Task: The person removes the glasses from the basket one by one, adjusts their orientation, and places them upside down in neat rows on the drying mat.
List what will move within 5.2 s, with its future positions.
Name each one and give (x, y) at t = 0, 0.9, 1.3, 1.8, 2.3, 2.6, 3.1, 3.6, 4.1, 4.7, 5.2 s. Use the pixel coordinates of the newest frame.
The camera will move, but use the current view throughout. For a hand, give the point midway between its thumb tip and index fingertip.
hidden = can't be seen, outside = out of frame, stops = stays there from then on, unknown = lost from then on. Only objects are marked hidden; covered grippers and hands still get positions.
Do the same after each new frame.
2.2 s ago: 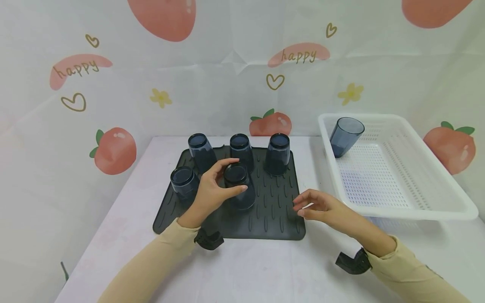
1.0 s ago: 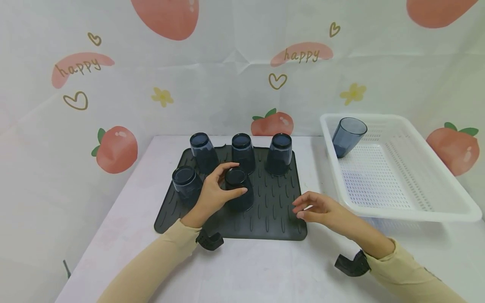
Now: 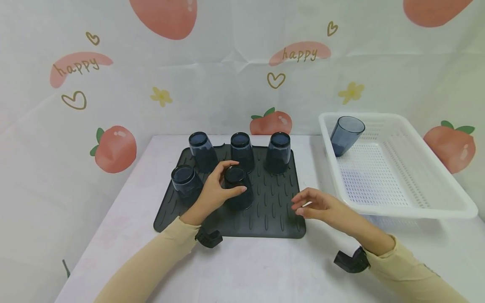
right hand: (295, 208) (319, 165) (342, 127) (353, 107) (360, 103) (359, 104) (354, 107) (350, 114) (347, 117) (346, 121) (348, 127)

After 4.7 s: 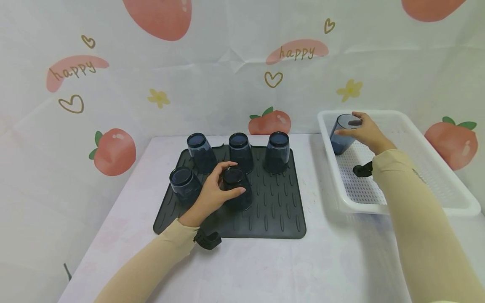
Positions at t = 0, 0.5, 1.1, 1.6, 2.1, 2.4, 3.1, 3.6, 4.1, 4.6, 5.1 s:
dark blue drinking glass: (344, 135) (347, 139) (353, 147) (360, 139) (363, 135) (362, 134) (355, 130) (333, 135) (315, 150) (306, 162) (302, 168)
left hand: (237, 178) (237, 177) (237, 178) (237, 178) (234, 174) (229, 167) (227, 148) (244, 154) (260, 163) (274, 172) (281, 180)
right hand: (345, 120) (347, 125) (356, 133) (364, 124) (371, 119) (371, 119) (366, 119) (350, 127) (328, 142) (319, 154) (313, 162)

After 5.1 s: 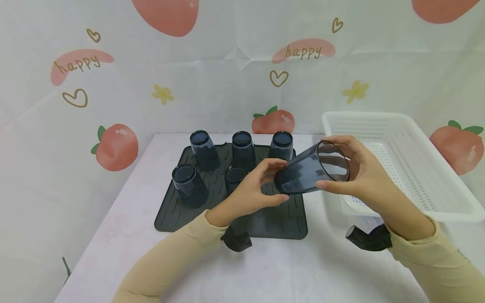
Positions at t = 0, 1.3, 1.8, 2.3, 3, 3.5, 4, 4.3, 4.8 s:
dark blue drinking glass: (311, 170) (296, 173) (293, 177) (280, 183) (274, 178) (275, 178) (280, 184) (282, 187) (285, 188)
left hand: (285, 180) (276, 178) (271, 174) (276, 172) (272, 168) (276, 169) (285, 176) (288, 178) (290, 180)
right hand: (318, 163) (316, 171) (309, 181) (297, 192) (303, 203) (301, 219) (298, 228) stops

